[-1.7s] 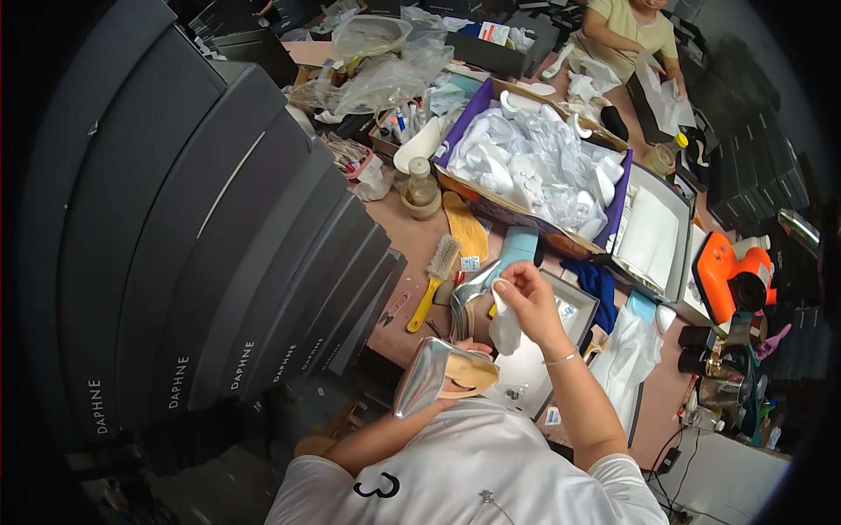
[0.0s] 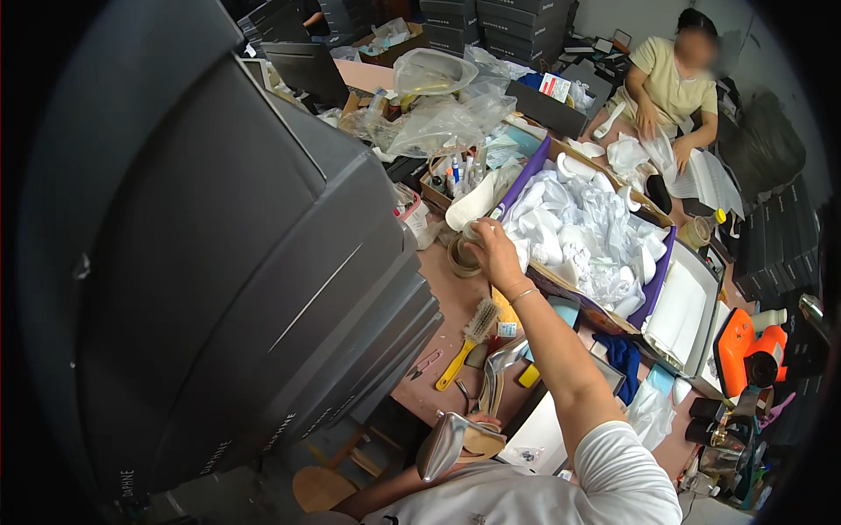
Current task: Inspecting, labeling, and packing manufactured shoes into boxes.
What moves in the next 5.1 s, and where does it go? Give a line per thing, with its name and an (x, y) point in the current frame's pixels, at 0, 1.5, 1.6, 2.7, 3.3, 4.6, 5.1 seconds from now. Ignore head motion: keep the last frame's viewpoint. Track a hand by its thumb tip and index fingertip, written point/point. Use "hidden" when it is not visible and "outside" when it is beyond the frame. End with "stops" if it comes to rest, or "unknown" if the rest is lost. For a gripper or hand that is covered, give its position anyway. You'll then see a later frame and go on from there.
silver high-heeled shoe: (456, 444) (490, 475) (488, 475) (487, 481) (503, 470) (497, 467) (496, 459)
left hand: (476, 425)/(491, 423) (539, 432)/(545, 444) (539, 434)/(544, 446) (537, 450)/(540, 459) (530, 480)/(541, 466) (513, 482)/(529, 447) (511, 475)/(527, 447)
right hand: (470, 247)/(476, 227) (529, 478)/(532, 469) (528, 479)/(530, 470) (518, 482)/(520, 476) stops

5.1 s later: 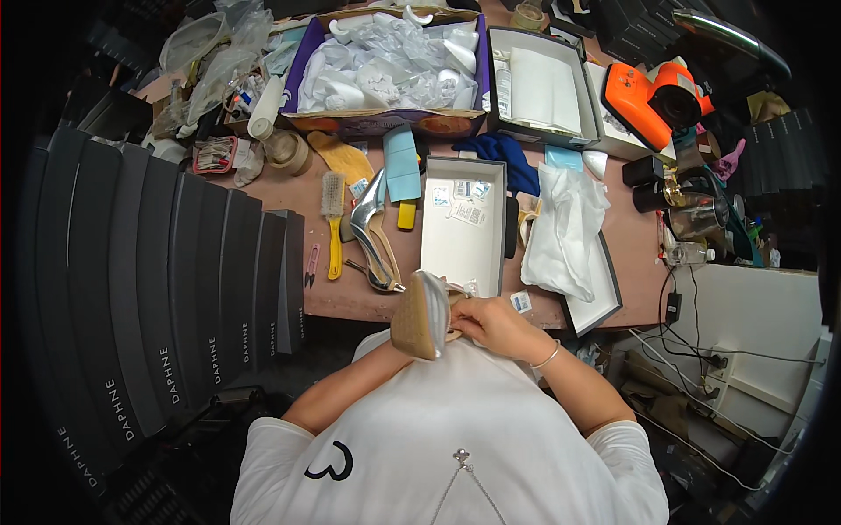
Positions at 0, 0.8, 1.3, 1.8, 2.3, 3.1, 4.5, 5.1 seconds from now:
silver high-heeled shoe: (424, 315) (429, 312) (428, 310) (433, 307) (420, 312) (428, 310) (334, 252) (627, 308)
white shoe dust bag: (561, 239) (561, 239) (561, 239) (561, 239) (561, 239) (561, 239) (561, 239) (551, 224)
left hand: (451, 325)/(450, 288) (453, 324)/(453, 288) (456, 329)/(457, 287) (455, 329)/(458, 286) (455, 327)/(455, 276) (457, 324)/(456, 289) (387, 234)/(418, 229) (556, 193)/(545, 190)
right hand: (456, 324)/(455, 321) (453, 321)/(451, 316) (458, 320)/(457, 317) (457, 319)/(458, 316) (463, 314)/(461, 307) (453, 316)/(454, 310) (389, 283)/(365, 210) (605, 344)/(611, 310)

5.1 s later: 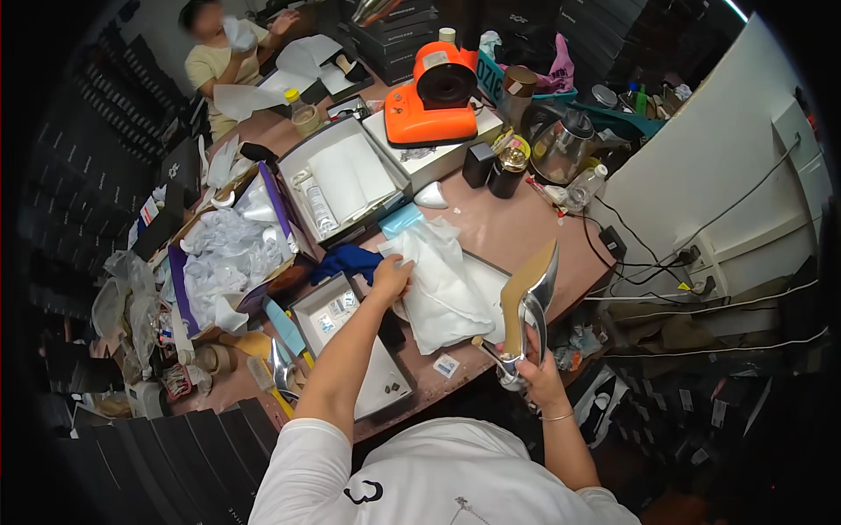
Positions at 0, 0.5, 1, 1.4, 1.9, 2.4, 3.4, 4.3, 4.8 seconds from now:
silver high-heeled shoe: (528, 312) (486, 299) (417, 396) (427, 394) (463, 365) (416, 402) hidden (348, 357) (348, 357)
white shoe dust bag: (431, 282) (357, 275) (374, 360) (359, 379) (392, 348) (347, 342) (355, 365) (559, 358) (560, 351)
left hand: (411, 258)/(406, 260) (315, 285)/(306, 291) (345, 392)/(336, 368) (320, 389)/(305, 375) (355, 376)/(350, 361) (298, 350)/(285, 327) (302, 328)/(298, 303) (415, 362)/(411, 341) (415, 236)/(410, 212)
right hand: (521, 362)/(519, 323) (537, 360)/(492, 327) (440, 430)/(419, 410) (437, 412)/(420, 402) (501, 364)/(464, 374) (471, 416)/(436, 409) (415, 340)/(393, 346) (581, 351)/(584, 352) (553, 370)/(561, 358)

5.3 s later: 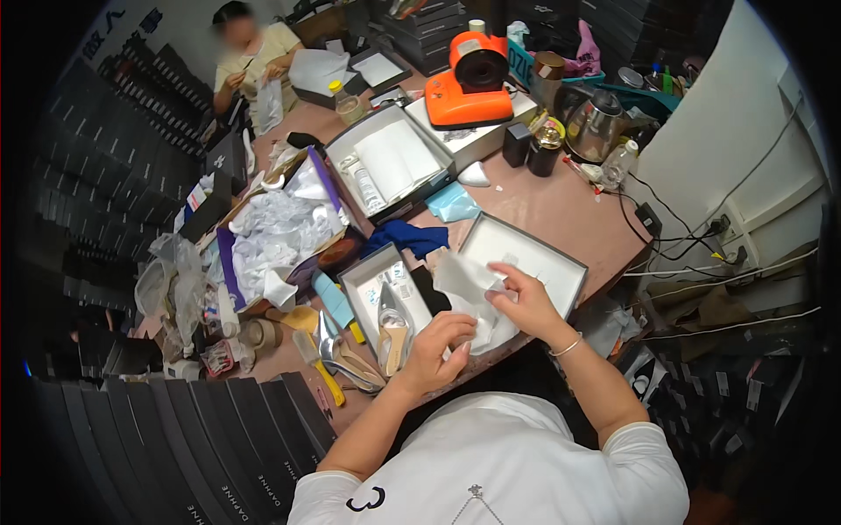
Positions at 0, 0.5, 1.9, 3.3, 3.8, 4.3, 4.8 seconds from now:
silver high-heeled shoe: (390, 328) (390, 333) (422, 334) hidden (513, 303) stops
white shoe dust bag: (470, 299) (279, 338) (419, 322) (521, 287) stops
white shoe dust bag: (396, 156) (396, 156) (396, 156) (393, 155) (403, 278) (376, 363) (372, 417)
left hand: (463, 336)/(465, 330) (260, 362)/(254, 355) (450, 399)/(457, 382) (430, 329)/(423, 311) (362, 322)/(369, 309) (334, 398)/(337, 380) (354, 422)/(358, 422)
right hand: (496, 296)/(501, 261) (377, 368)/(375, 323) (431, 358)/(425, 325) (408, 134)/(416, 132) (386, 345)/(375, 331) (398, 351)/(391, 350) (362, 427)/(368, 424)

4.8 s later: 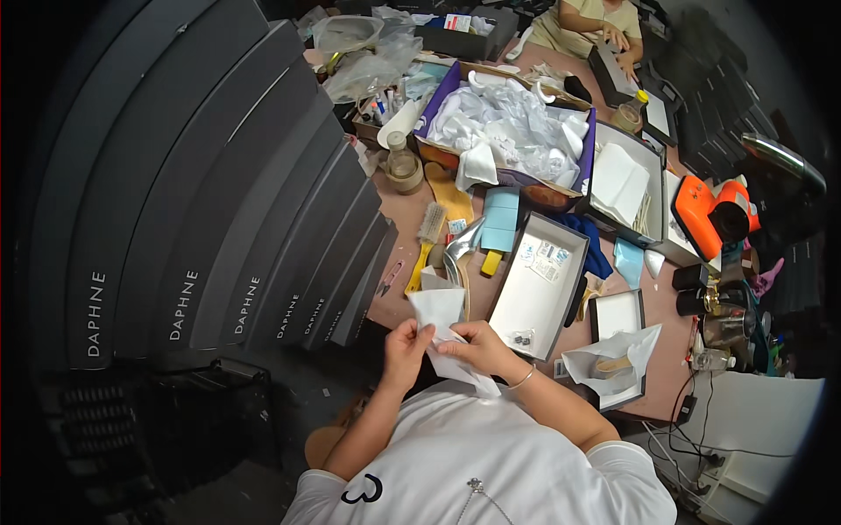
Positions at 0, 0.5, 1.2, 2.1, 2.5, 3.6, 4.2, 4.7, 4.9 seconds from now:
silver high-heeled shoe: (457, 256) (457, 268) (477, 279) (556, 315) (572, 294) hidden hidden hidden hidden
white shoe dust bag: (447, 339) (390, 336) (414, 309) (519, 243) (584, 274) (628, 296) (628, 312) (511, 343) (518, 337)
small clear packet of heel tips: (520, 337) (520, 337) (520, 337) (520, 337) (520, 337) (520, 337) (543, 326) (521, 306) hidden
left hand: (431, 328)/(430, 330) (356, 342)/(356, 324) (398, 263)/(399, 249) (515, 286)/(524, 268) (552, 355)/(582, 343) (514, 337)/(536, 321) (532, 320)/(541, 316) (515, 300)/(516, 298) (502, 328)/(509, 322)
right hand: (441, 342)/(442, 342) (450, 313)/(465, 294) (470, 326)/(477, 298) (606, 337)/(572, 321) (556, 312)/(575, 280) (612, 316)/(613, 301) (611, 327)/(612, 314) (499, 345)/(514, 321) (537, 303)/(543, 287)

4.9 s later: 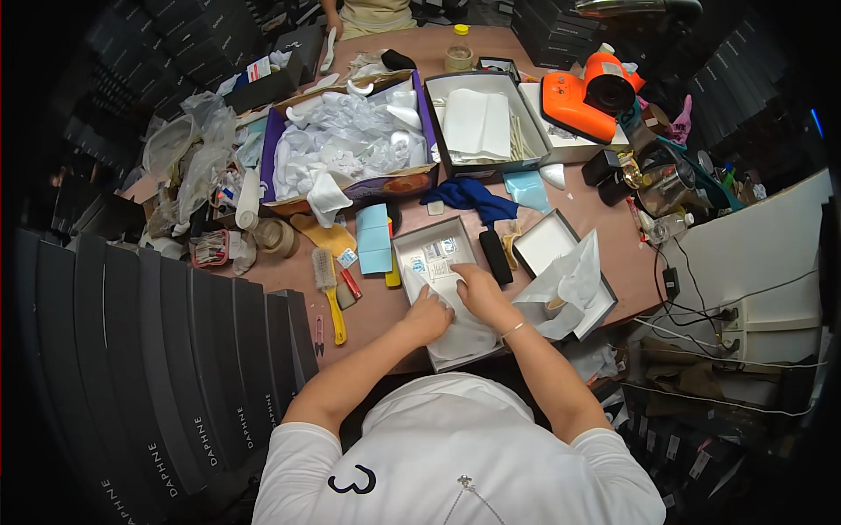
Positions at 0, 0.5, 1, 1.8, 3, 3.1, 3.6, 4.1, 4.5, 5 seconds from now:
white shoe dust bag: (457, 325) (452, 318) (401, 323) (394, 325) stops
open gray shoebox with white interior: (447, 289) (447, 289) (447, 289) (447, 289) (447, 289) (447, 289) (447, 289) (450, 292) (613, 393) (675, 401)
bunch of paper labels and sachets: (436, 259) (428, 262) (421, 265) (455, 386) (507, 414) (524, 403) (421, 359) (354, 321) (415, 334) (398, 339)
left hand: (442, 323)/(445, 313) (451, 326)/(456, 323) (374, 338)/(388, 320) (416, 267)/(423, 258) (411, 245)/(416, 238) (439, 257)/(446, 251) (406, 318)/(427, 319) (351, 292)/(367, 288) (409, 295)/(426, 294) (388, 297)/(405, 295)
right hand: (456, 285)/(453, 267) (442, 283)/(435, 271) (441, 264)/(429, 250) (453, 369)/(456, 347) (491, 392)/(500, 373) (506, 379)/(517, 361) (416, 359)/(422, 331) (463, 365)/(468, 360) (591, 459)/(596, 437) (635, 489)/(649, 456)

